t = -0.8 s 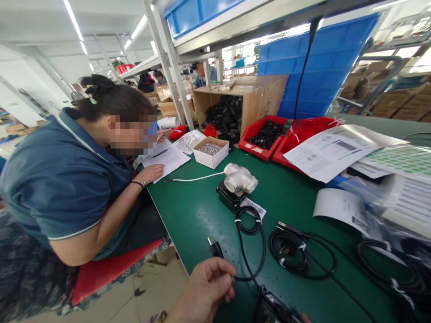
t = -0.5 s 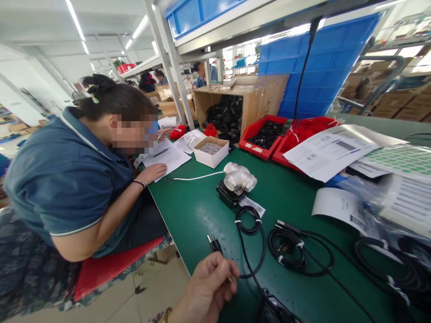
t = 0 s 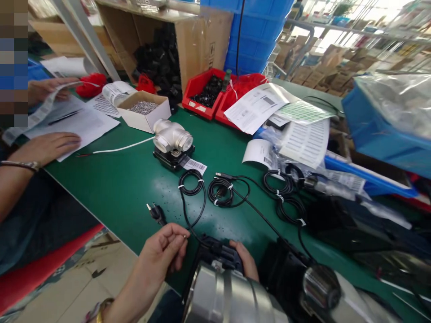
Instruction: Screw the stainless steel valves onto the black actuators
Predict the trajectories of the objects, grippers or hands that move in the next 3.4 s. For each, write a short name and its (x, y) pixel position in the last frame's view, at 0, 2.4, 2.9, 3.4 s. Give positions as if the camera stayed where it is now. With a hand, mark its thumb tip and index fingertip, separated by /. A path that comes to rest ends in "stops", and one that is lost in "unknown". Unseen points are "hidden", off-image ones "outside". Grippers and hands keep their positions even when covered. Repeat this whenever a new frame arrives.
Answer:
large steel valve on black actuator: (219, 289) hidden (221, 249) hidden

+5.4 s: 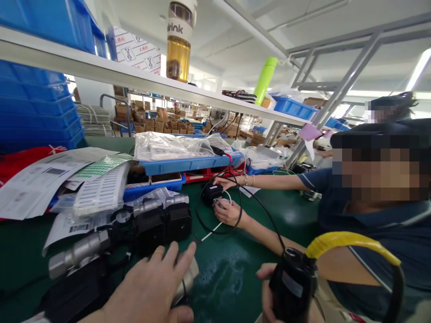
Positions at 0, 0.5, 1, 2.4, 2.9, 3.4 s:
steel valve on black actuator: (187, 281) (184, 279) (171, 290) (148, 307) (145, 294) (145, 294)
black electric screwdriver with yellow-wrapped cord: hidden hidden (290, 286) (231, 245) (190, 214) (200, 215)
left hand: (180, 316)/(194, 249) (181, 315)/(191, 248) (177, 300)/(188, 251) (152, 282)/(149, 266) (154, 239)/(155, 209) (172, 245)/(172, 224)

